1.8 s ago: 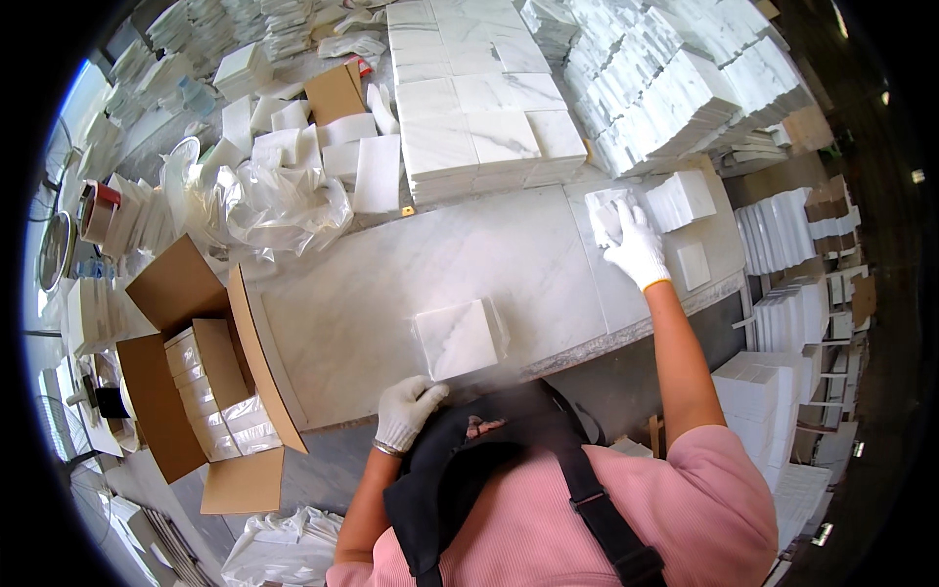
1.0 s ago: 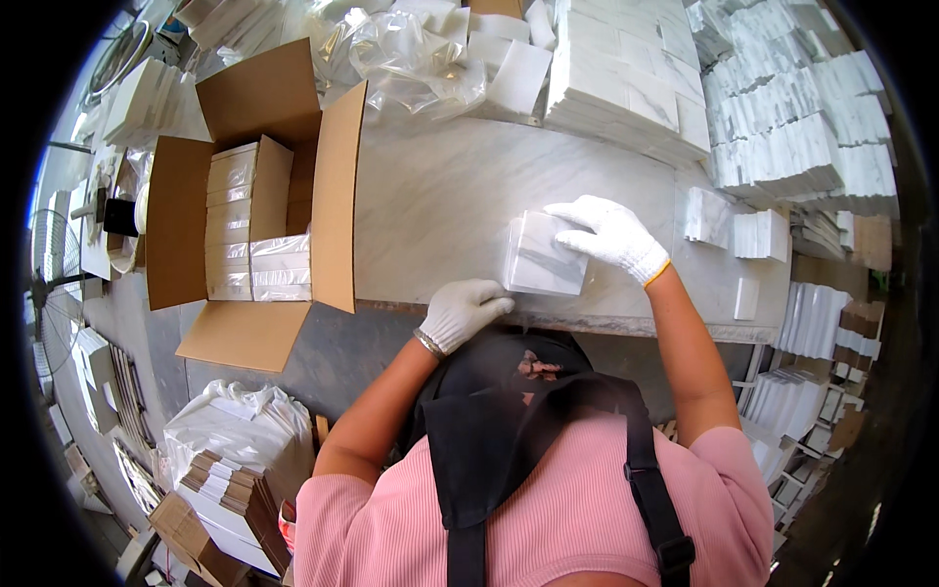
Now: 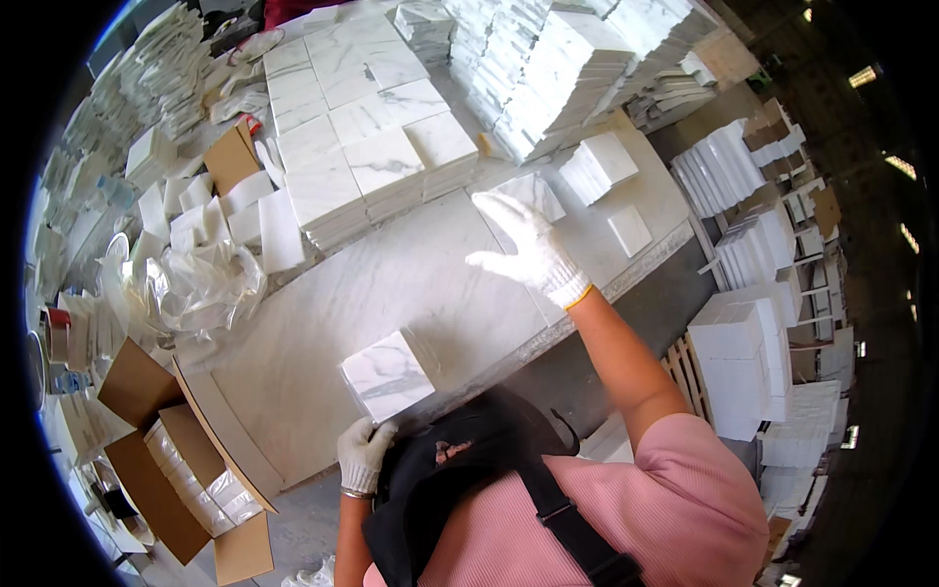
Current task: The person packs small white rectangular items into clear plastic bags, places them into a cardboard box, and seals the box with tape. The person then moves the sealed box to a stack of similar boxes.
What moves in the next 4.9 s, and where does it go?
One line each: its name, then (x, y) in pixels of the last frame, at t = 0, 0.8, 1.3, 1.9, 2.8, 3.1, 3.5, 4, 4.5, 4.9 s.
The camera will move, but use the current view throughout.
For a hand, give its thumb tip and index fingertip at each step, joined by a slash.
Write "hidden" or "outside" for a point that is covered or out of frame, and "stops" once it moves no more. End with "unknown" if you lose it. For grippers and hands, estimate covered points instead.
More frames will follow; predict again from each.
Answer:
stack of white marble tiles in plastic wrap: (390, 377) (390, 377) (390, 377) (390, 377) (388, 374) (405, 364) (401, 368) (445, 395) (442, 403) (395, 383)
white marble tile: (609, 157) (618, 161) (397, 359) (397, 366) (380, 380) (397, 367) (396, 370) (439, 400) (436, 406) hidden
left hand: (390, 425)/(389, 429) (398, 422)/(397, 425) (402, 418)/(400, 416) (409, 425)/(404, 425) (349, 425)/(350, 390) (408, 390)/(379, 357) (384, 369)/(364, 345) (434, 393)/(418, 368) (432, 403)/(418, 364) (394, 418)/(349, 348)
right hand: (478, 267)/(483, 199) (600, 182)/(619, 139) (425, 383)/(367, 342) (426, 388)/(406, 306) (433, 339)/(407, 340) (405, 370)/(398, 323) (408, 369)/(395, 324) (458, 400)/(461, 357) (458, 411)/(459, 368) (423, 410)/(397, 348)

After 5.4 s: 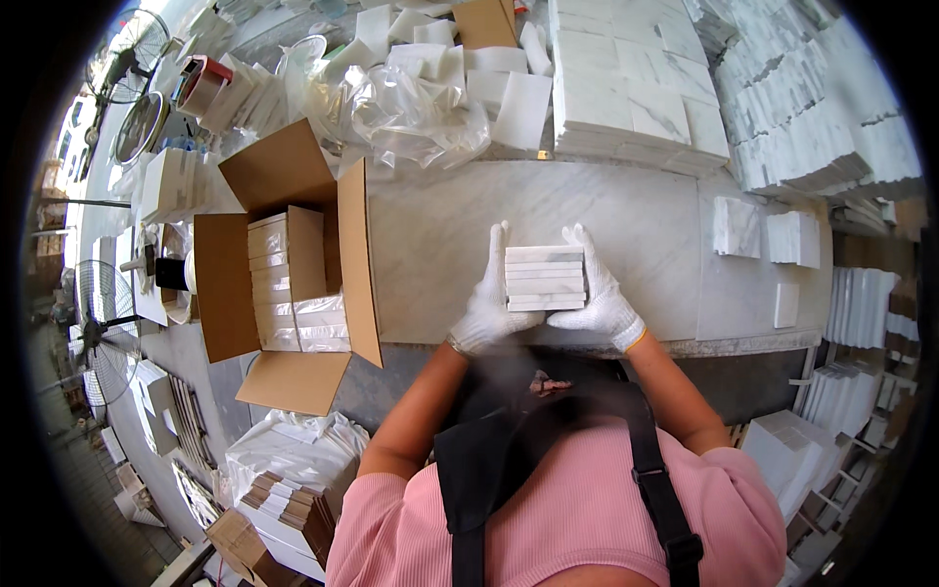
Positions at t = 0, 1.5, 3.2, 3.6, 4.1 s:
stack of white marble tiles in plastic wrap: (544, 277) (545, 259) (313, 254) (329, 264) (320, 276)
left hand: (542, 289)/(502, 235) (556, 295)/(532, 223) (315, 284)/(301, 212) (325, 289)/(318, 234) (314, 294)/(315, 242)
right hand: (555, 322)/(581, 227) (564, 291)/(538, 221) (344, 276)/(298, 199) (348, 301)/(322, 212) (324, 308)/(301, 243)

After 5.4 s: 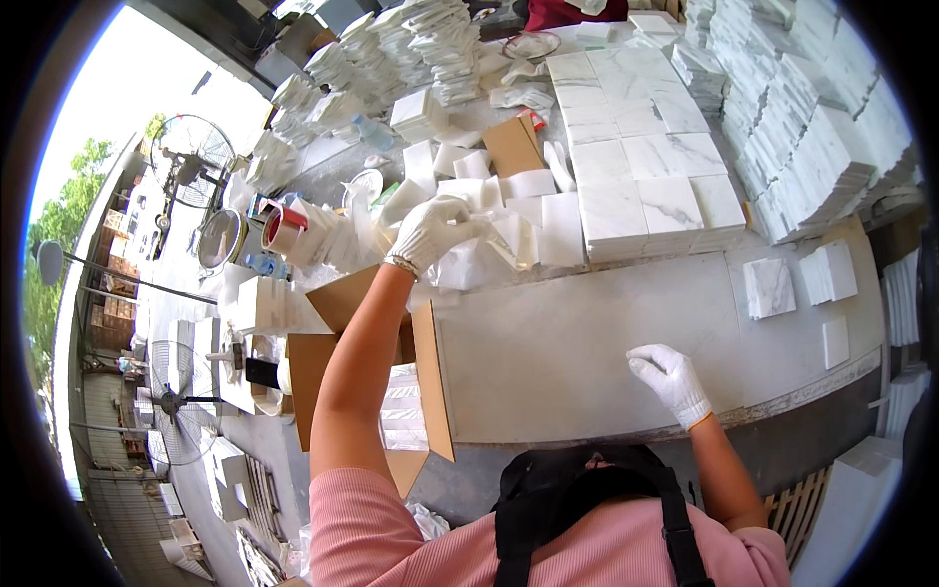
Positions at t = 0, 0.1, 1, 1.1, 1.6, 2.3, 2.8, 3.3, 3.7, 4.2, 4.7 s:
clear plastic sheet: (477, 249) (474, 248) (503, 270) (493, 269) (497, 276) (482, 267) (479, 264) (473, 253) (485, 272) (469, 262) (411, 228)
left hand: (481, 230)/(461, 227) (478, 224)/(462, 227) (468, 256)/(465, 208) (490, 223)/(483, 186) (509, 243)/(507, 236) (488, 245)/(502, 224) (486, 233)/(497, 181) (443, 239)/(443, 231) (474, 261)/(449, 233) (434, 229)/(434, 223) (374, 197)/(378, 192)
right hand: (634, 364)/(633, 356) (614, 332)/(612, 328) (550, 238)/(544, 236) (535, 250)/(530, 245) (538, 271)/(539, 265) (520, 260)/(518, 207) (495, 244)/(504, 232) (501, 241)/(507, 244) (486, 248)/(501, 254) (492, 247)/(501, 249) (433, 169)/(456, 119)

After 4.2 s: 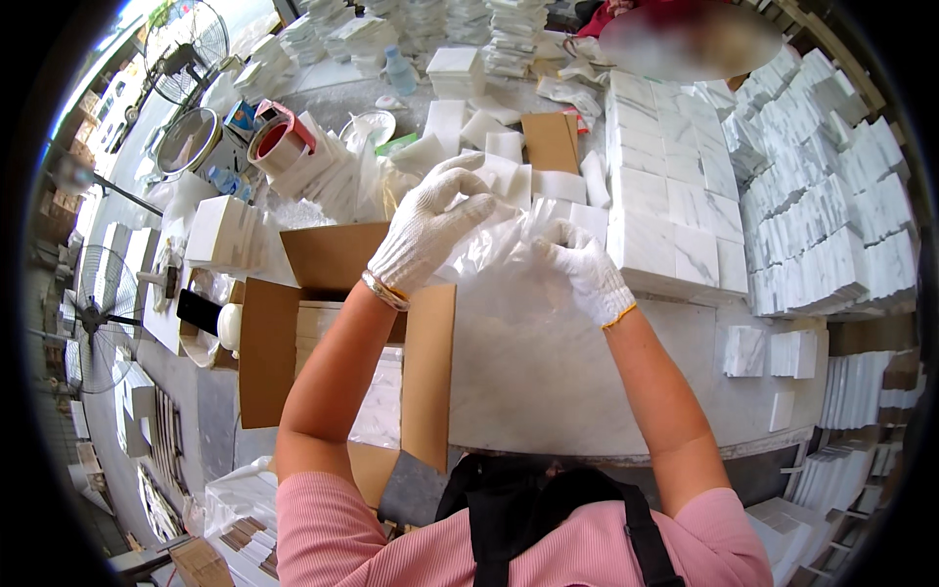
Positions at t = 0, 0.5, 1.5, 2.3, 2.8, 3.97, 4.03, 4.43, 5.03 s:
clear plastic sheet: (506, 252) (465, 194) (606, 153) (843, 255) (830, 303) (671, 541) (657, 541) (578, 521) (597, 477)
left hand: (489, 204)/(485, 197) (442, 142)/(442, 137) (434, 229)/(437, 221) (795, 278)/(819, 129) (721, 266)/(718, 249) (587, 537)/(582, 522) (571, 543)/(565, 530) (532, 510)/(526, 501) (545, 469)/(539, 462)
right hand: (533, 243)/(536, 247) (527, 139)/(547, 94) (785, 79)/(776, 75) (862, 196)/(849, 182) (916, 293)/(910, 278) (761, 527)/(787, 504) (719, 526)/(748, 507) (583, 520)/(607, 509) (598, 479)/(614, 464)

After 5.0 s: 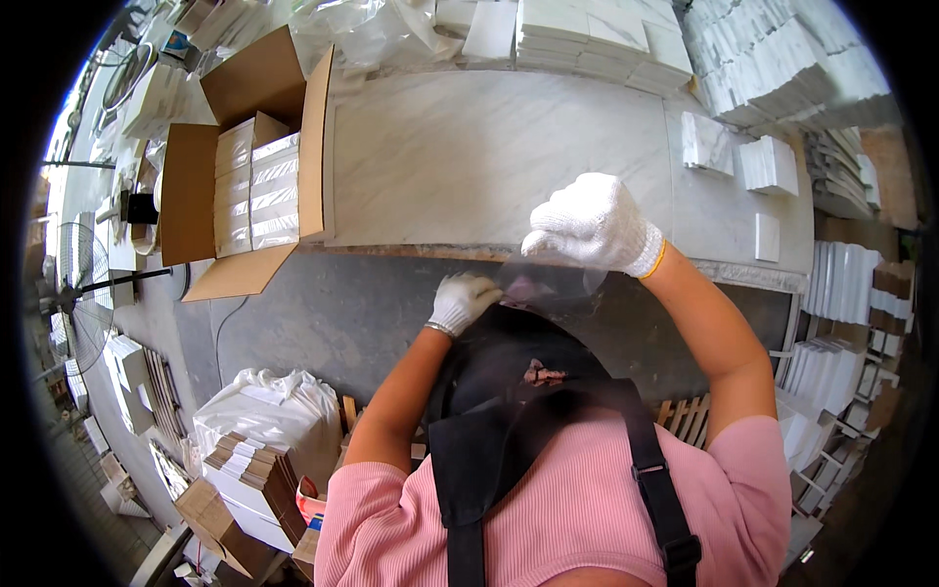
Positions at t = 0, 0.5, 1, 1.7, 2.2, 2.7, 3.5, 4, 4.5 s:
clear plastic sheet: (550, 283) (481, 212) (447, 190) (491, 70) (497, 101) (506, 90) (532, 56) (493, 79) (493, 79)
white square marble tile: (555, 13) (555, 13) (555, 13) (555, 13) (555, 13) (555, 13) (555, 13) (559, 22) (524, 93)
left hand: (497, 295)/(491, 289) (486, 295)/(480, 285) (449, 298)/(439, 293) (491, 133)/(494, 142) (490, 121)/(485, 134) (489, 99)/(480, 102) (491, 113)/(478, 107) stops
right hand: (532, 249)/(549, 226) (506, 203)/(532, 179) (471, 170)/(493, 147) (523, 148)/(512, 130) (547, 132)/(548, 120) (543, 108)/(549, 94) (590, 81)/(595, 60) (573, 57)/(540, 7) (554, 142)/(506, 70)

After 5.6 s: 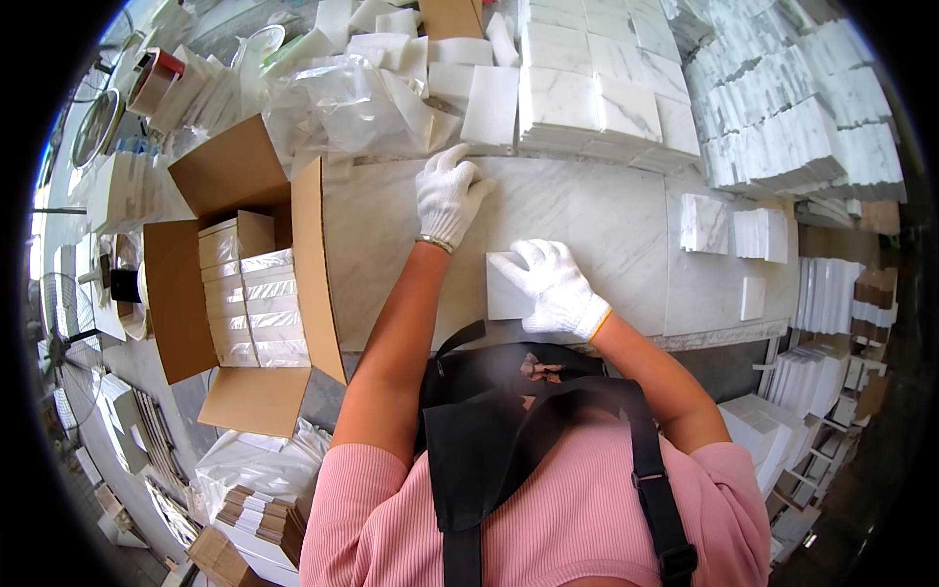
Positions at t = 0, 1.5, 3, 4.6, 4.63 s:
white square marble tile: (628, 107) (628, 107) (628, 107) (559, 220) (550, 238)
left hand: (487, 183)/(474, 180) (492, 318)/(484, 309) (519, 297)/(527, 267) (500, 323)/(509, 291) (497, 325)/(506, 295)
right hand: (526, 311)/(496, 257) (565, 310)/(568, 306) (501, 329)/(489, 323) (584, 251)/(564, 161) (574, 274)/(550, 185)

